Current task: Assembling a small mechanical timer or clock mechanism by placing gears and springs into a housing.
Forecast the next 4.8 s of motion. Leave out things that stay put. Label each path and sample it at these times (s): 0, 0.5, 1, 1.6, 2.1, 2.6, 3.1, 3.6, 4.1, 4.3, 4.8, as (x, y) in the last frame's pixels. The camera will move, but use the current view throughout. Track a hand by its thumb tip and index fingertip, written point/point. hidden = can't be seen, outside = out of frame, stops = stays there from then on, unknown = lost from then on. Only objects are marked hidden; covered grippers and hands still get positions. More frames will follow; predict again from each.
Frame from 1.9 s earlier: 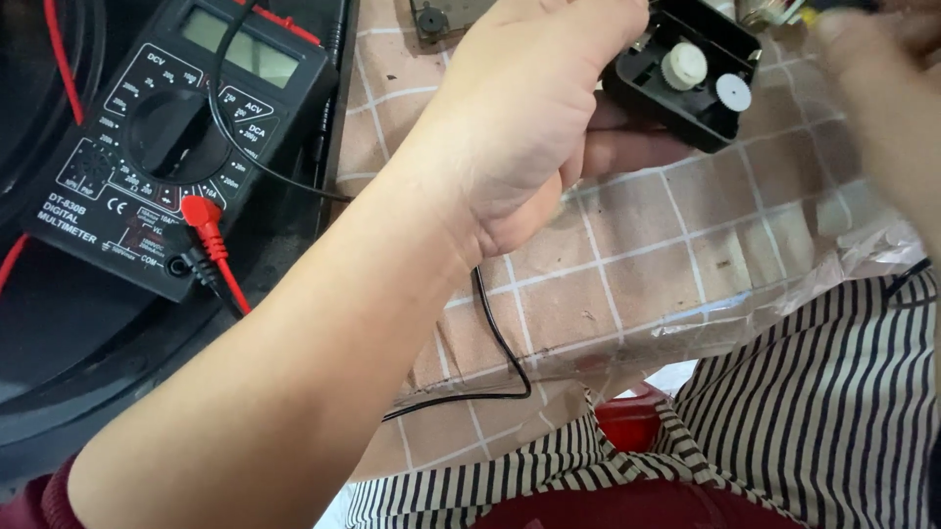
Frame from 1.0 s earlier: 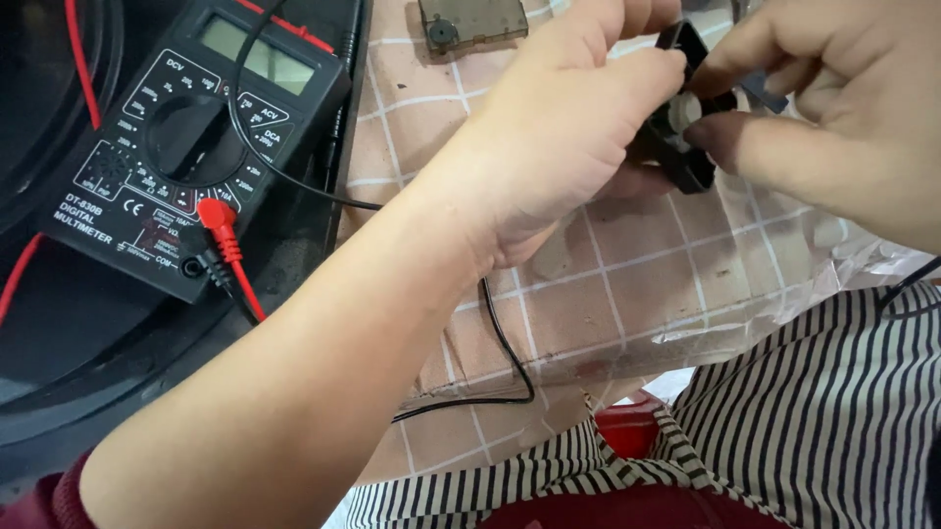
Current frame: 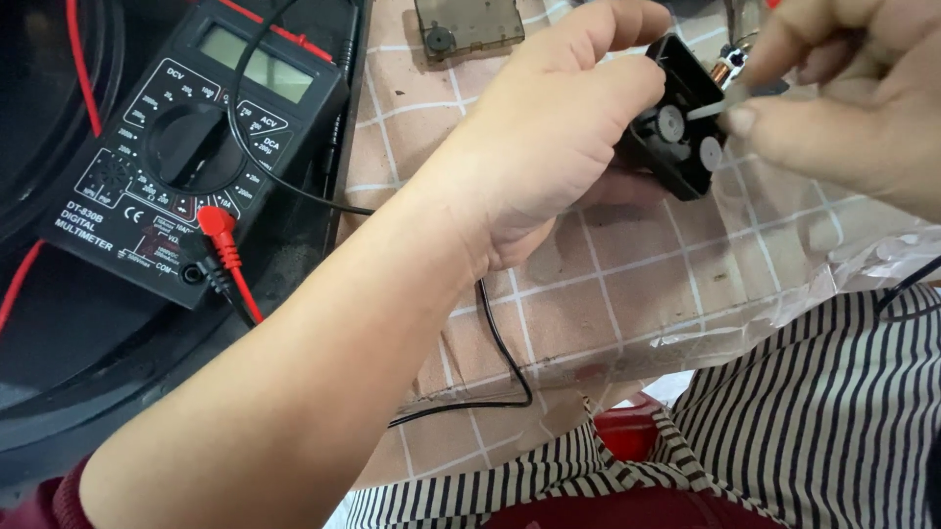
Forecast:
black plastic clock housing: (676, 121) (686, 112) (692, 110) (713, 142) (716, 129) (707, 123) (704, 122) (696, 124) (681, 93) (655, 70) (656, 70)
white gear with shaft: (723, 104) (765, 97) (786, 82) (784, 61) (741, 53) (720, 50) (714, 43) (708, 44) (680, 33) (673, 28) (653, 13)
left hand: (646, 84)/(683, 33) (662, 82)/(714, 50) (669, 88)/(711, 67) (738, 74)/(744, 70) (714, 45)/(693, 83) (701, 42)/(697, 76) (697, 43)/(688, 79) (688, 39)/(676, 86) (675, 21)/(673, 43) (650, 6)/(639, 1) (647, 4)/(645, 46)
right hand: (740, 115)/(760, 73) (795, 99)/(805, 73) (802, 91)/(802, 77) (794, 82)/(753, 60) (768, 61)/(783, 39) (747, 52)/(755, 32) (744, 57)/(757, 32) (745, 51)/(745, 40) (789, 98)/(811, 99) (752, 122)/(765, 94) (756, 100)/(752, 78)

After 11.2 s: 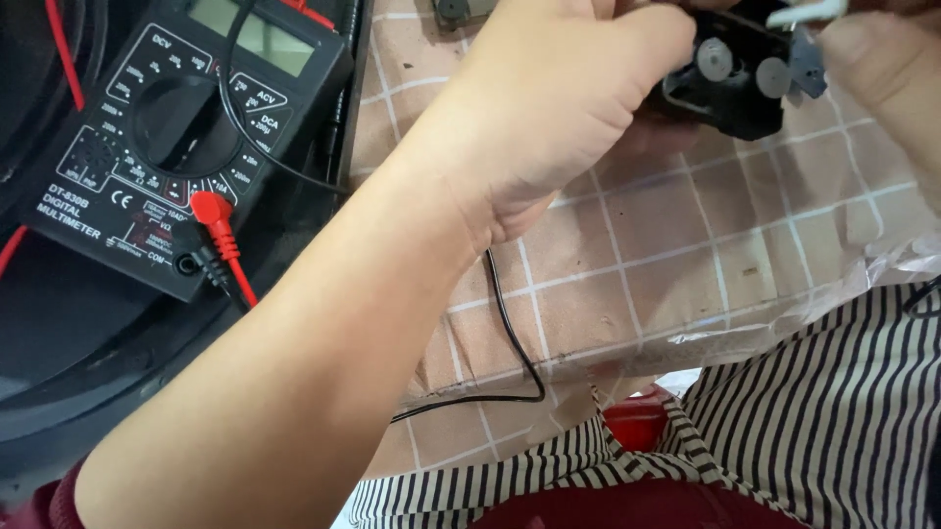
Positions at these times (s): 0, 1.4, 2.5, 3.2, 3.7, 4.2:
black plastic clock housing: (723, 76) (718, 61) (722, 62) (691, 64) (750, 18) (746, 15)
white gear with shaft: (812, 12) (739, 66) (716, 56) (735, 30) (749, 10) (744, 3)
left hand: (682, 44)/(731, 5) (693, 54)/(719, 6) (675, 46)/(691, 19) (666, 67)/(689, 9) (738, 49)/outside outside
right hand: (815, 27)/(791, 61) (747, 79)/(749, 21) (764, 70)/outside (718, 108)/(739, 32) (785, 49)/outside (811, 67)/(793, 18)

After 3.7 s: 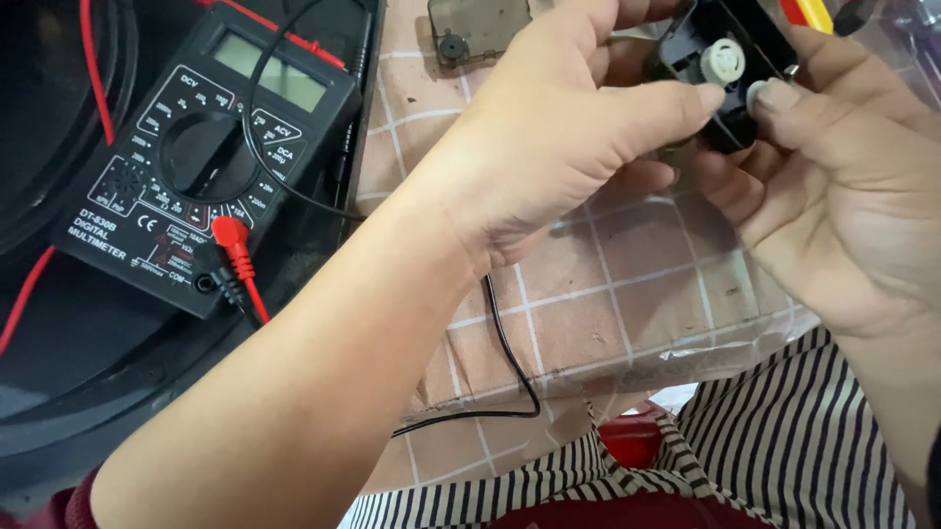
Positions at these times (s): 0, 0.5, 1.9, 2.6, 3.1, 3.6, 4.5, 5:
black plastic clock housing: (725, 66) (721, 62) (691, 79) (685, 68) (711, 79) (715, 121) (716, 129) (729, 109)
white gear with shaft: (722, 62) (718, 55) (683, 67) (674, 56) (705, 74) hidden hidden (726, 108)
black plate with copper coil: hidden hidden (772, 88) (784, 65) (768, 40) (718, 92) (721, 100) (866, 19)
left hand: (712, 97)/(711, 23) (688, 41)/(713, 18) (645, 37)/(626, 44) (637, 27)/(639, 34) (663, 81)/(662, 36) (684, 104)/(676, 66) (700, 97)/(720, 67) (683, 84)/(709, 47)
right hand: (757, 93)/(751, 20) (782, 109)/(765, 65) (794, 111)/(798, 90) (790, 100)/(814, 42) (787, 95)/(814, 34) (741, 140)/(761, 88) (757, 135)/(770, 98) (884, 69)/(866, 37)

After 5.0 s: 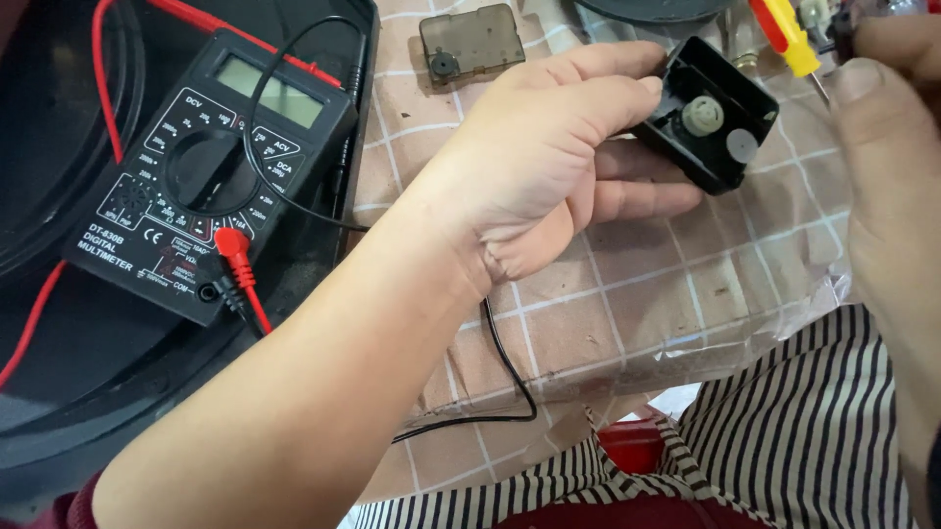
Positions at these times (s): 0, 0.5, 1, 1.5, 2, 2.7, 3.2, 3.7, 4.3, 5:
black plastic clock housing: (706, 115) (710, 100) (704, 101) (705, 104) (709, 103) (706, 112) (742, 100) (741, 105) (716, 101) (705, 118)
black plate with copper coil: (829, 29) (767, 59) (713, 85) (704, 86) (710, 84) (700, 82) (714, 78) (712, 86) (692, 98) (695, 106)
left hand: (660, 93)/(686, 59) (654, 80)/(689, 42) (666, 86)/(697, 42) (680, 84)/(698, 37) (682, 83)/(703, 24) (703, 99)/(701, 27) (701, 100)/(707, 4) (695, 111)/(717, 22) (672, 115)/(695, 36) (672, 108)/(676, 48)

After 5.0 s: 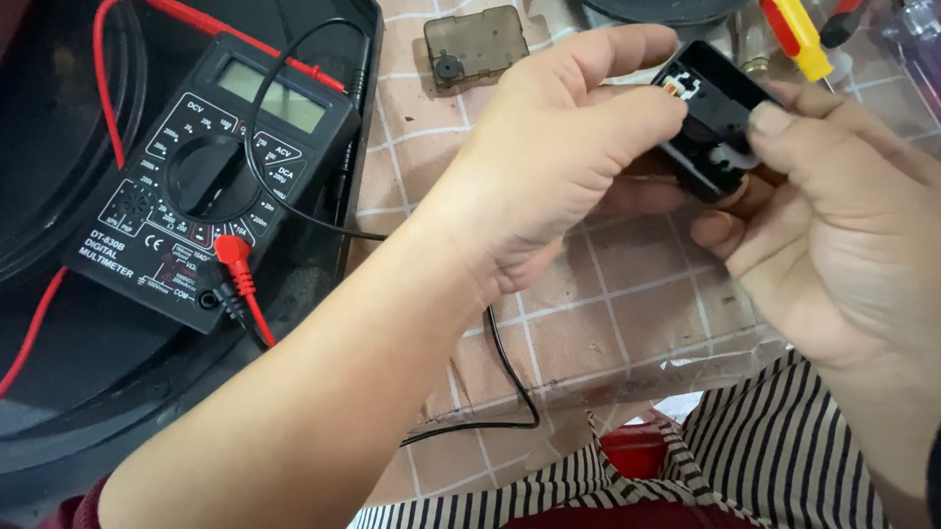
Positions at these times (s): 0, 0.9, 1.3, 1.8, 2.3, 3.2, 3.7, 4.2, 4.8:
black plastic clock housing: (712, 121) (724, 82) (731, 80) (663, 50) (657, 50) (676, 108) (676, 131) (684, 137) (687, 142)
white gear with shaft: hidden hidden (715, 79) (673, 58) (634, 38) hidden hidden hidden hidden
black plate with copper coil: (701, 109) (718, 57) (726, 52) (662, 30) (651, 27) (671, 83) (674, 103) (682, 109) (683, 112)
tiny white rotor gear: hidden hidden hidden (716, 153) (716, 153) (784, 109) (830, 79) (822, 83) (773, 103)
left hand: (677, 111)/(683, 47) (710, 87)/(721, 25) (696, 70)/(717, 32) (627, 25)/(639, 4) (613, 19)/(611, 18) (676, 133)/(688, 41) (664, 147)/(680, 57) (673, 159)/(687, 60) (675, 160)/(685, 66)
right hand: (760, 123)/(775, 108) (808, 110)/(796, 80) (814, 111)/(813, 58) (831, 122)/(826, 102) (749, 142)/(747, 128) (745, 145)/(750, 125) (833, 90)/(834, 77) (836, 97)/(835, 60) (803, 104)/(787, 92)

